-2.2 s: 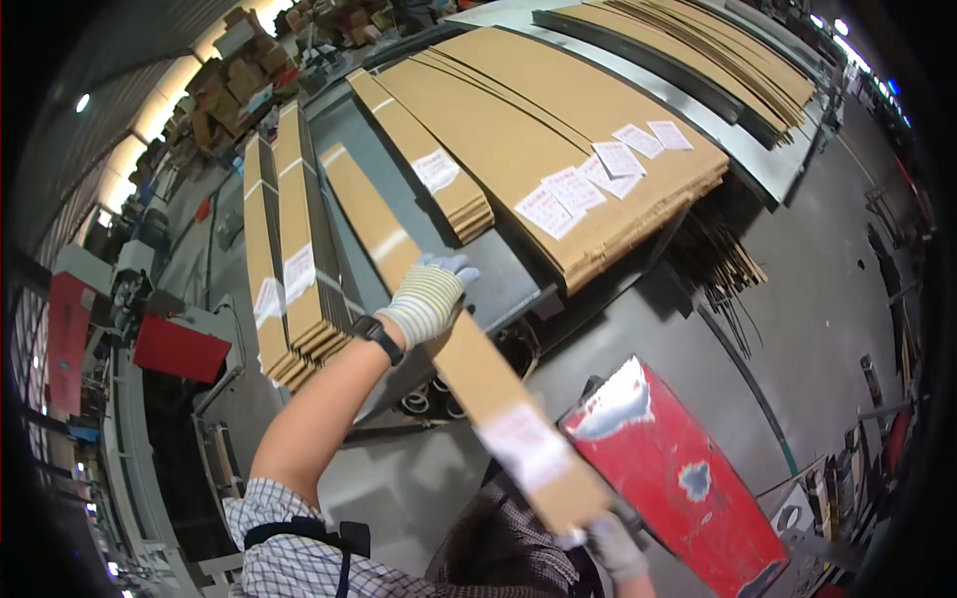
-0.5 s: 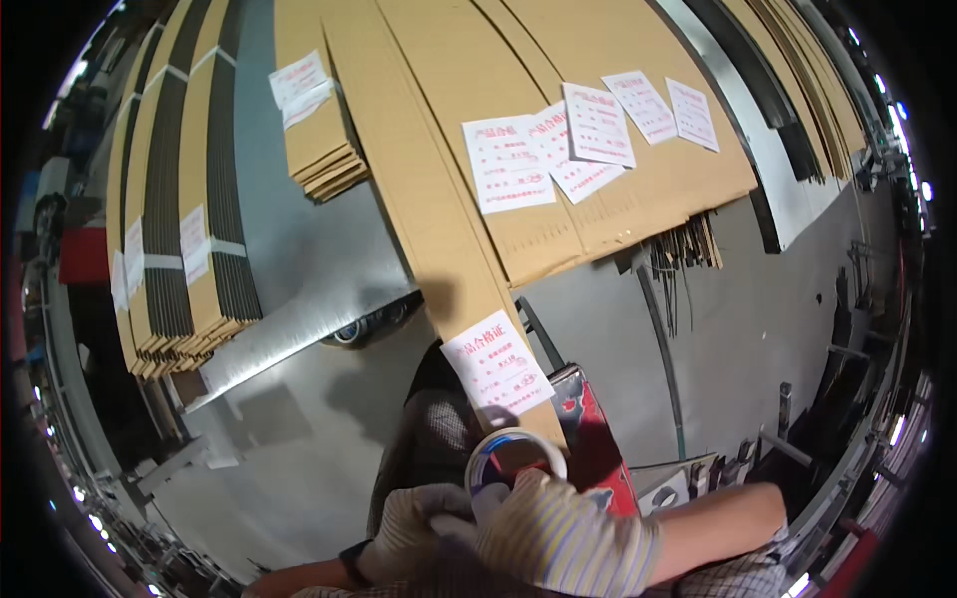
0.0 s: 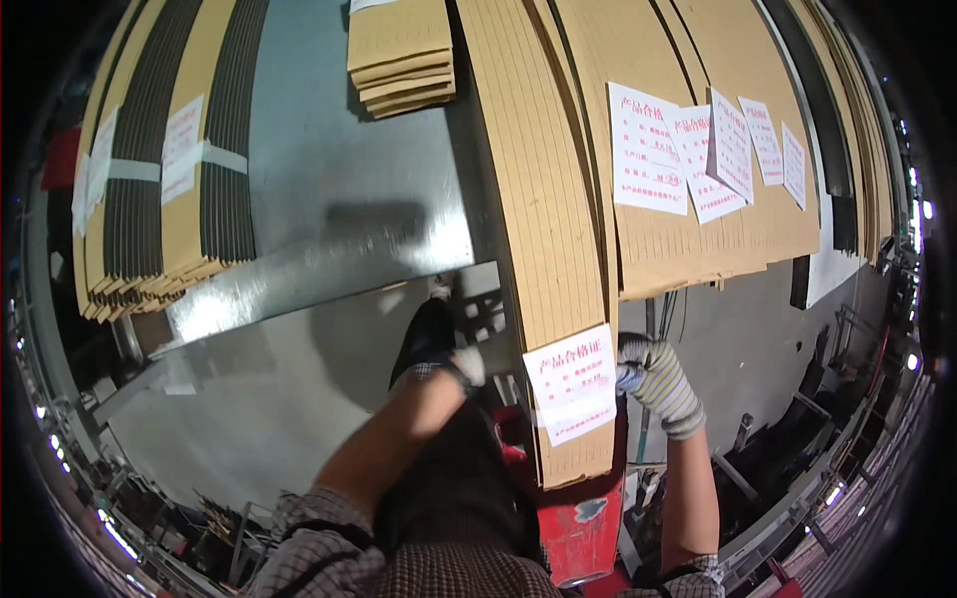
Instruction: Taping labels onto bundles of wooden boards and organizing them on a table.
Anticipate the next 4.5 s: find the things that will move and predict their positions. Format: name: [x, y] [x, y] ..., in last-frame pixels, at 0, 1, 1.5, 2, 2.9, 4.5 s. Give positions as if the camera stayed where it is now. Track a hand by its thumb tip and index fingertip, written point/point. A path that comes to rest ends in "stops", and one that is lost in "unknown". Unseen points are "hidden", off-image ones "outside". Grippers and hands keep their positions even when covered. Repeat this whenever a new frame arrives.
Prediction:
bundle of tan boards: [535, 194] [522, 189] [537, 270] [559, 267] [512, 275] [579, 476]
roll of white tape: [628, 363] [606, 342] [624, 355] [655, 346] [538, 419] [635, 365]
white label with red print: [573, 383] [552, 392] [577, 579] [580, 570] [601, 575] hidden
left hand: [540, 326]/[561, 318] [562, 435]/[561, 373] [548, 379]/[551, 360] [489, 367]/[494, 372] [486, 386]/[509, 377] [550, 378]/[568, 348]
right hand: [596, 376]/[603, 364] [591, 345]/[604, 345] [574, 368]/[601, 359] [628, 373]/[624, 359] [520, 486]/[527, 456] [607, 394]/[608, 374]

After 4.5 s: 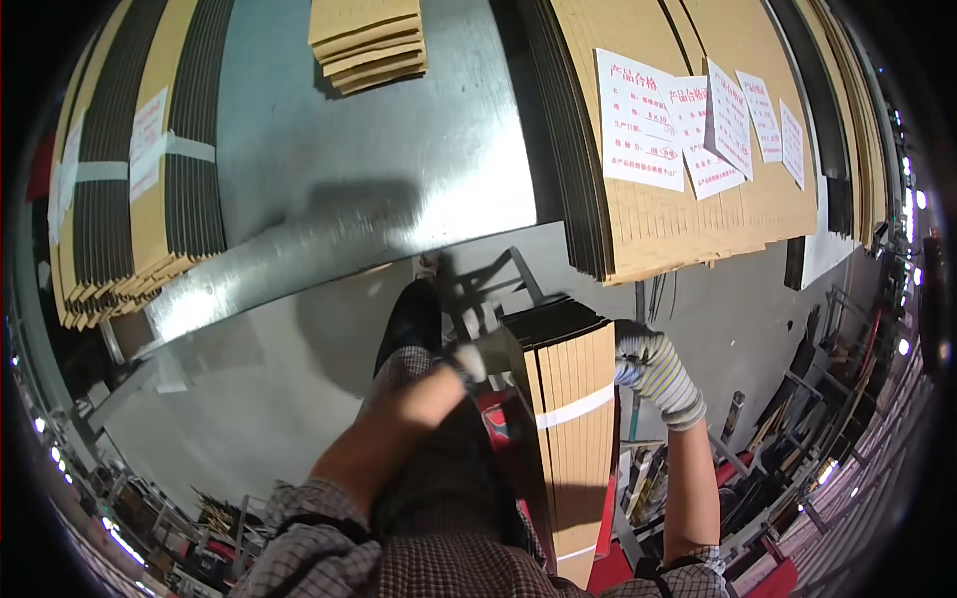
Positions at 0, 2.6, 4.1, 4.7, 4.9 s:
bundle of tan boards: [571, 463] [519, 590] outside stops
bundle of tan boards: [621, 52] [621, 52] outside [556, 86] [589, 120]
roll of white tape: [628, 347] hidden [608, 423] [717, 135] [749, 239]
white label with red print: hidden outside [209, 171] stops
white label with red print: [640, 121] [640, 121] [640, 121] [586, 282] [612, 352]
left hand: [540, 359]/[558, 328] [446, 553]/[509, 527] [590, 140]/[577, 158] [566, 329]/[550, 298] [596, 381]/[558, 355]
right hand: [599, 377]/[600, 357] outside [608, 423]/[607, 431] [688, 175]/[691, 158] [719, 299]/[724, 253]

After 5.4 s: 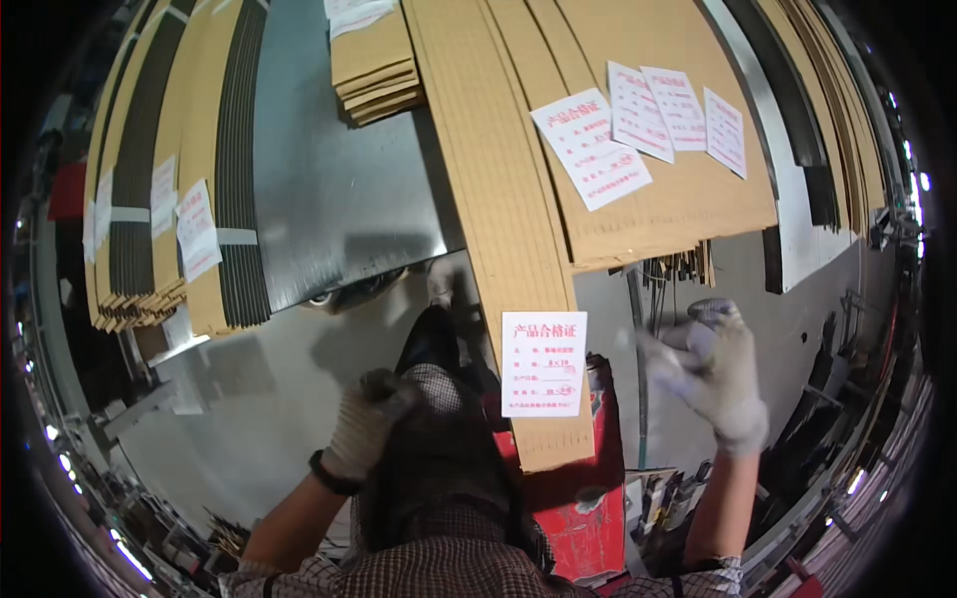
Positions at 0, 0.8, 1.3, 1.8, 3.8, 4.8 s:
bundle of tan boards: [501, 194] [501, 194] [510, 205] [472, 195] [506, 248] [566, 439]
roll of white tape: [691, 341] [624, 345] [423, 406] [616, 361] [516, 387] [637, 300]
white label with red print: [543, 363] [543, 363] [542, 364] [527, 358] [597, 569] hidden
left hand: [433, 415]/[426, 415] [511, 345]/[517, 338] [444, 383]/[462, 383] [530, 391]/[543, 349] [465, 348]/[510, 352] [525, 370]/[483, 310]
right hand: [633, 397]/[638, 355] [589, 357]/[600, 356] [507, 404]/[585, 359] [580, 395]/[568, 379] [487, 441]/[485, 406] [586, 377]/[596, 328]

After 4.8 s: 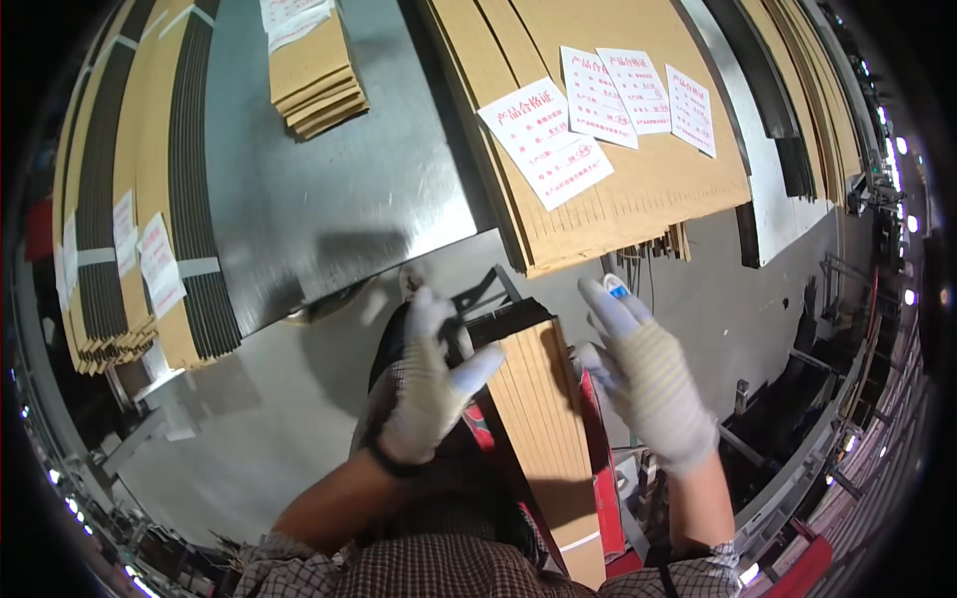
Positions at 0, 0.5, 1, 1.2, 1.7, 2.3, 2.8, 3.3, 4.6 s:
bundle of tan boards: [546, 448] [546, 448] [542, 443] [549, 458] [547, 465] [494, 378] [406, 531] [360, 543] [497, 464]
roll of white tape: [616, 296] [615, 337] [413, 420] [523, 419] [617, 328] hidden hidden hidden hidden
left hand: [506, 371]/[459, 312] [487, 352]/[491, 341] [437, 412]/[447, 398] [491, 421]/[502, 380] [547, 369]/[546, 351] [546, 503]/[567, 468] [395, 506]/[411, 475] [359, 546]/[359, 521] [502, 583]/[554, 561]
right hand: [567, 378]/[575, 326] [580, 354]/[582, 345] [503, 408]/[571, 360] [491, 421]/[544, 376] [612, 321]/[618, 331] [544, 429]/[542, 423] [532, 585]/[533, 563] [411, 510]/[400, 498] outside

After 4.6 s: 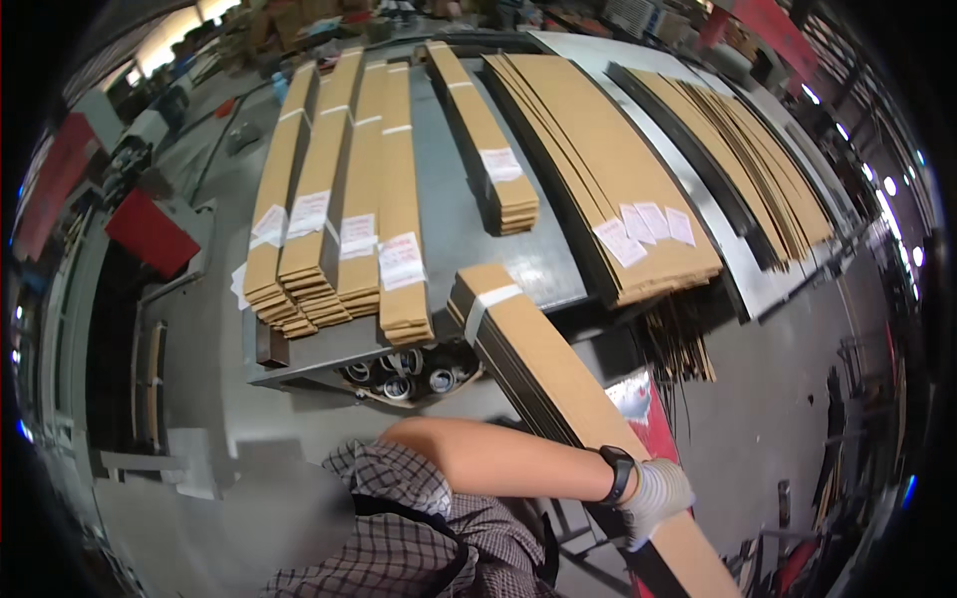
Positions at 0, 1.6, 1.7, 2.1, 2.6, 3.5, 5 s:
bundle of tan boards: [598, 448] [518, 532] [523, 530] [501, 535] [554, 525] [511, 334] [472, 185]
white label with red print: hidden hidden hidden hidden [568, 539] [594, 560] [491, 217]
left hand: [621, 538]/[660, 506] [492, 596]/[509, 512] outside/[512, 521] [480, 557]/[503, 527] [528, 555]/[586, 498] [515, 338]/[524, 335] [617, 291]/[606, 257]
right hand: outside [508, 556]/[529, 531] [515, 558]/[526, 538] [507, 545]/[513, 537] [590, 546]/[589, 535] [596, 576]/[592, 564] [698, 388]/[701, 395]

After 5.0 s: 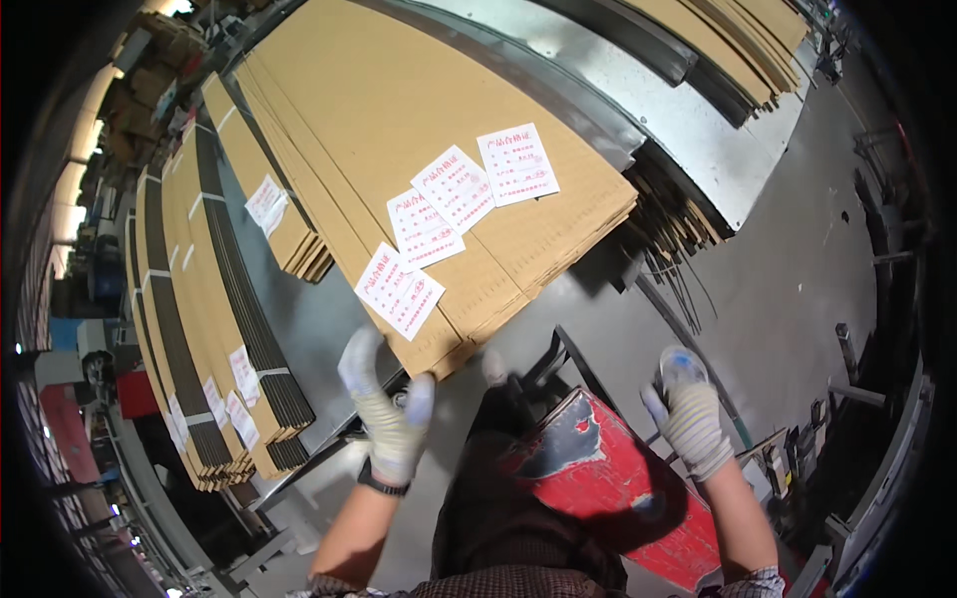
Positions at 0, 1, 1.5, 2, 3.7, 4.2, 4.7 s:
bundle of tan boards: [329, 209] [403, 310] [455, 292] [450, 294] [393, 295] [398, 294] [439, 344]
roll of white tape: [682, 371] [624, 355] [576, 353] [485, 443] [501, 463] [601, 361] [544, 369]
white label with red print: [398, 292] [497, 409] [538, 399] [523, 400] [509, 394] [526, 411] [578, 550]
left hand: [427, 365]/[387, 324] [492, 437]/[482, 422] [499, 434]/[499, 423] [483, 431]/[497, 419] [505, 444]/[495, 435] [548, 456]/[533, 391] [521, 419]/[497, 374]
right hand: [646, 396]/[658, 397] [593, 419]/[595, 395] [568, 381]/[570, 371] [510, 449]/[537, 382] [487, 491]/[480, 425] [600, 363]/[599, 362] [509, 420]/[534, 373]

